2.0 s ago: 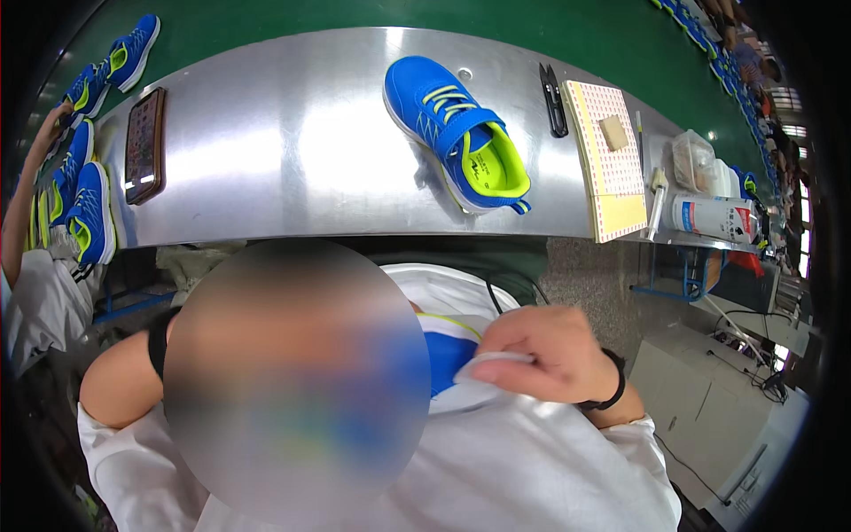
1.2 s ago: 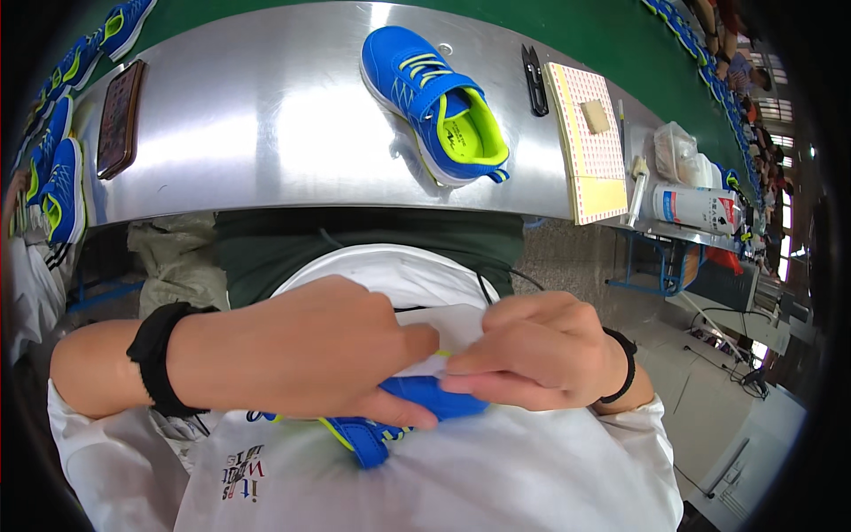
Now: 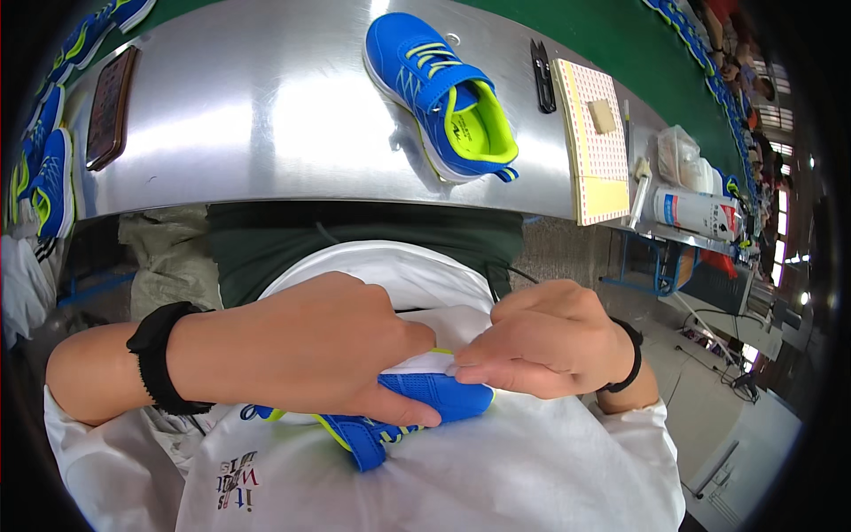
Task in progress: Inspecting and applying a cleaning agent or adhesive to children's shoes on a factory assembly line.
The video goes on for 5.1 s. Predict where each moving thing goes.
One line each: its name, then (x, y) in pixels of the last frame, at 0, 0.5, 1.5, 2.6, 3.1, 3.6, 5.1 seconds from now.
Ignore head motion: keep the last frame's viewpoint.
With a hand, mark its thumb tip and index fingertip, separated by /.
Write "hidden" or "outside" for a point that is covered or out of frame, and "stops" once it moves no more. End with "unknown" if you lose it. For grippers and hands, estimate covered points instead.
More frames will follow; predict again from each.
blue child's sneaker, left foot: (396, 399) (371, 413) (395, 393) (369, 303) (322, 144) (363, 114) (415, 156)
blue child's sneaker, right foot: (439, 96) (439, 96) (439, 96) (439, 96) (439, 96) (411, 79) (506, 142)
small white rubber eraser: (459, 366) (455, 364) (448, 361) (550, 192) (564, 163) (575, 137) (575, 137)
left hand: (432, 422)/(375, 372) (420, 424)/(386, 372) (426, 412)/(392, 366) (410, 366)/(389, 275) (270, 83)/(263, 69) (323, 153)/(303, 102) (299, 47)/(348, 43)
right hand: (478, 388)/(463, 363) (450, 392)/(431, 375) (457, 384)/(476, 358) (550, 175)/(554, 175) (513, 105)/(530, 69) (405, 139)/(361, 83) (429, 243)/(401, 233)

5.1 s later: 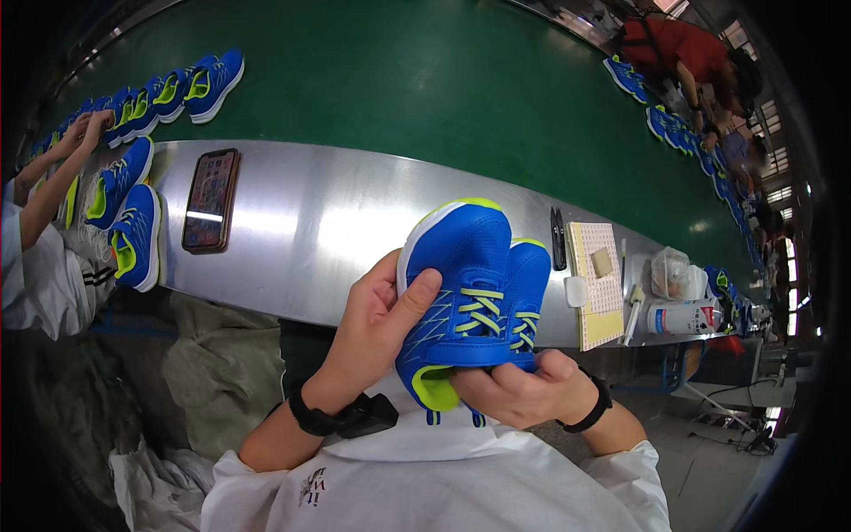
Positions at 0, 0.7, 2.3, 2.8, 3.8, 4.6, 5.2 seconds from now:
blue child's sneaker, left foot: (452, 299) (501, 6) (565, 44) stops
blue child's sneaker, right foot: (527, 299) (532, 24) (588, 64) stops
blue child's sneaker, left foot: hidden (199, 71) (234, 96) (422, 281) (418, 283) (418, 231) (395, 254)
blue child's sneaker, right foot: (217, 85) (217, 85) (287, 95) (488, 280) (489, 282) (483, 251) (470, 272)
left hand: (429, 272)/(443, 256) (347, 261)/(355, 261) (251, 125)/(243, 127) (398, 304)/(395, 282) (417, 318)/(403, 268) (398, 256)/(427, 250) (385, 271)/(386, 248)
right hand: (479, 380)/(465, 374) outside (479, 320)/(491, 315) (497, 316)/(515, 287) (499, 329)/(529, 275) (539, 264)/(503, 252) (520, 294)/(520, 267)

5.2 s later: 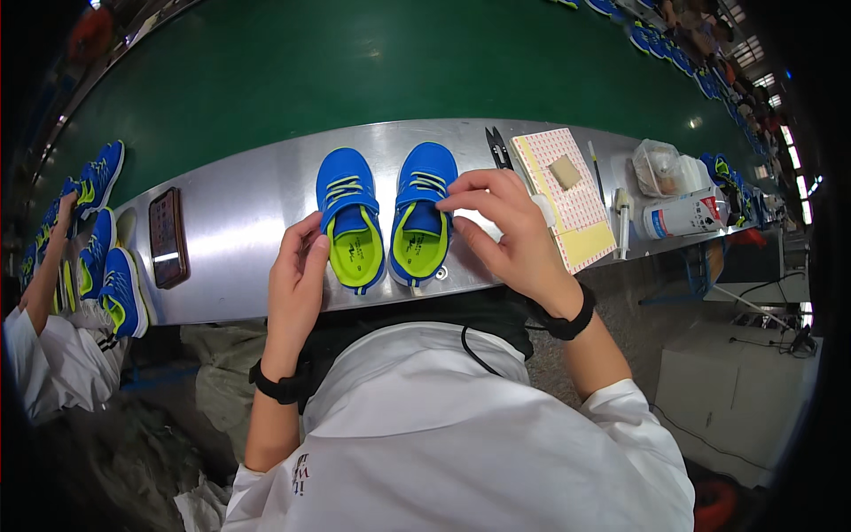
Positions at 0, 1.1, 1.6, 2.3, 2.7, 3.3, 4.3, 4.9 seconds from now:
blue child's sneaker, left foot: (350, 217) outside outside stops
blue child's sneaker, right foot: (423, 213) outside outside stops
blue child's sneaker, left foot: hidden hidden hidden (84, 173) (111, 152) (130, 138) (339, 213) (347, 221)
blue child's sneaker, right foot: (101, 177) (101, 177) (101, 177) (101, 177) (131, 152) (152, 138) (423, 200) (428, 192)
left hand: (322, 237)/(322, 214) (329, 245)/(336, 240) (331, 252)/(334, 250) (168, 155)/(167, 147) (135, 175)/(113, 165) (139, 157)/(129, 155) (327, 261)/(327, 226) (357, 284)/(332, 241)
right hand: (464, 221)/(450, 190) outside (511, 234)/(545, 231) (444, 226)/(466, 222) (451, 222)/(468, 216) (431, 222)/(438, 215) (441, 243)/(430, 200) (442, 264)/(450, 194)

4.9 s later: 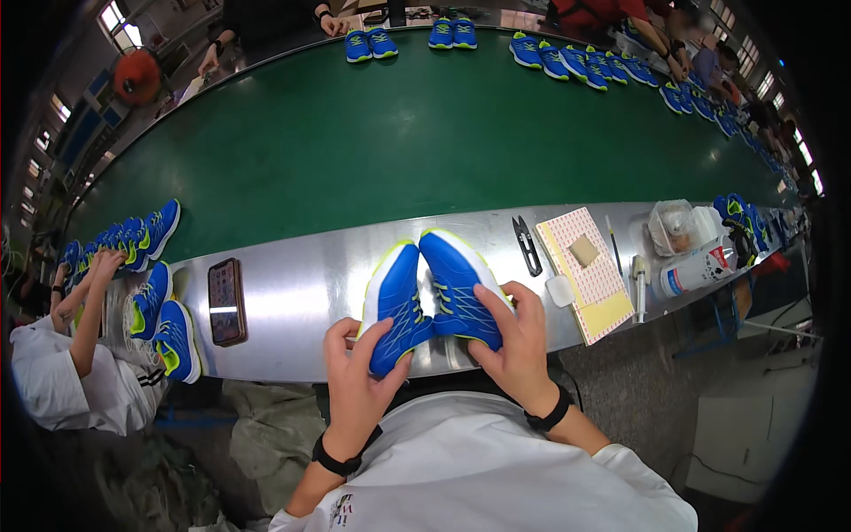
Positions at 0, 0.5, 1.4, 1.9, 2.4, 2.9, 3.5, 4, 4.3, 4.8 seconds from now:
blue child's sneaker, left foot: (395, 309) (387, 305) (402, 283) (394, 249) (378, 290) stops
blue child's sneaker, right foot: (461, 289) (468, 293) (401, 309) (343, 330) (385, 304) (320, 349) (367, 331) (375, 315) (374, 316) (467, 371)
left hand: (402, 360)/(383, 325) (355, 306)/(359, 284) (368, 307)/(367, 300) (367, 315)/(368, 311) (343, 307)/(345, 295) (385, 327)/(404, 277) (374, 330)/(377, 280) (420, 365)/(385, 290) (417, 358)/(393, 304) (357, 324)/(409, 295)
right hand: (474, 343)/(479, 288) (502, 267)/(469, 260) (462, 295)/(442, 265) (428, 277)/(418, 270) (451, 309)/(448, 253) (450, 318)/(441, 235) (430, 361)/(464, 293) (436, 355)/(472, 317) (427, 361)/(464, 333) (501, 386)/(506, 327)

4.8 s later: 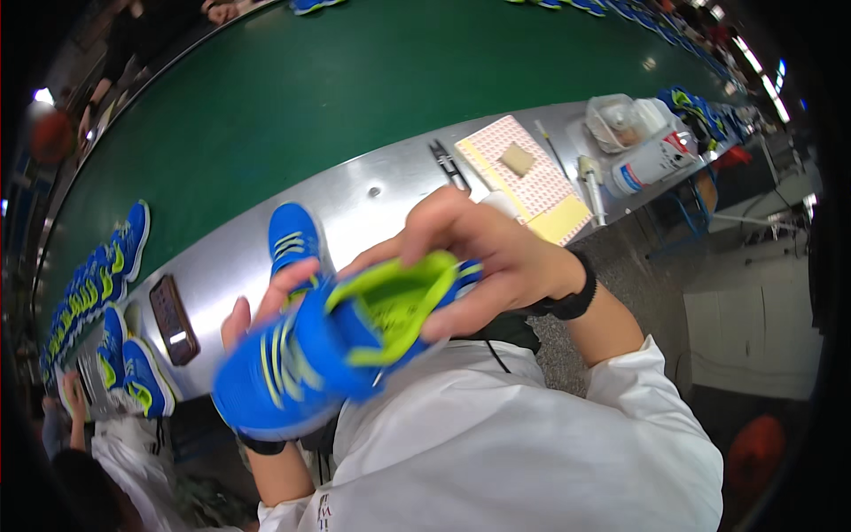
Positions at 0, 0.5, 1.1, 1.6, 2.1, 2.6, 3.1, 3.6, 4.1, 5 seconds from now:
blue child's sneaker, right foot: (339, 343) (419, 328) (413, 358) (399, 368) (390, 360) (366, 391) (362, 403) stops
clear plastic syringe: (594, 193) (594, 193) (597, 191) (606, 204) (556, 291) (489, 414) (479, 406) (472, 404) (473, 404) (465, 407)
left hand: (260, 310)/(311, 259) (431, 383)/(351, 248) (344, 332)/(336, 288) (344, 362)/(320, 294) (365, 356)/(346, 297) (384, 402)/(329, 335) (386, 417)/(337, 344) (389, 417)/(343, 345) (389, 419)/(342, 347) (381, 417)/(333, 346)
right hand: (432, 339)/(409, 266) (511, 155)/(517, 137) (593, 195)/(598, 181) (596, 204)/(594, 188) (566, 266)/(565, 252) (537, 477)/(486, 456) (521, 476)/(480, 450) (512, 476)/(489, 448) (512, 463)/(500, 438) (500, 459)/(495, 439)

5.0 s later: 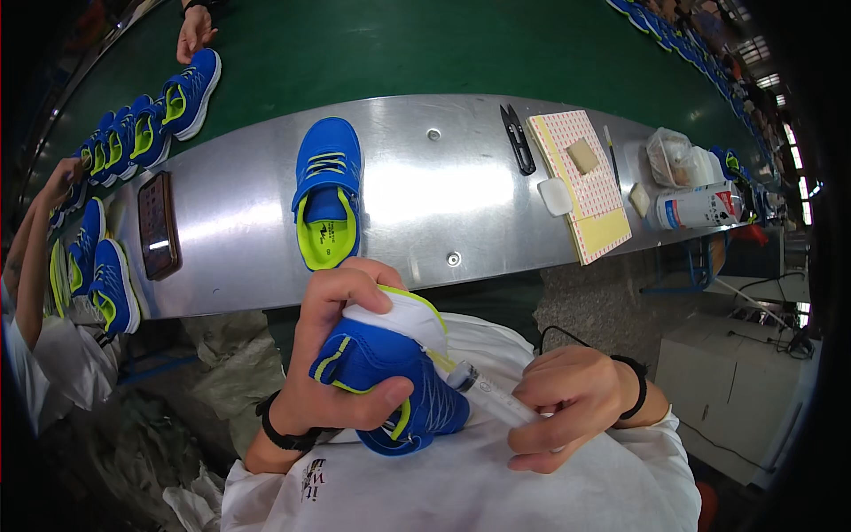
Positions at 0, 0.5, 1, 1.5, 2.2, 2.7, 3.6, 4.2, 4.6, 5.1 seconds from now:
blue child's sneaker, left foot: (327, 192) (327, 192) (327, 192) (327, 192) (327, 192) (327, 192) (327, 192) (414, 187) (407, 139) outside
blue child's sneaker, right foot: (392, 372) (388, 371) (385, 369) (381, 369) (420, 340) (444, 221) (436, 189) (471, 167) (447, 213) outside
clear plastic syringe: (495, 398) (486, 399) (483, 401) (480, 405) (652, 241) (643, 209) (643, 209) (643, 209) (643, 209) hidden
right hand: (514, 460)/(519, 439) (499, 455)/(504, 438) (495, 455)/(502, 441) (495, 457)/(503, 444) (624, 260)/(631, 252) (622, 225)/(644, 197) (474, 258)/(463, 247) (476, 228)/(446, 223) (459, 180)/(464, 163) unknown

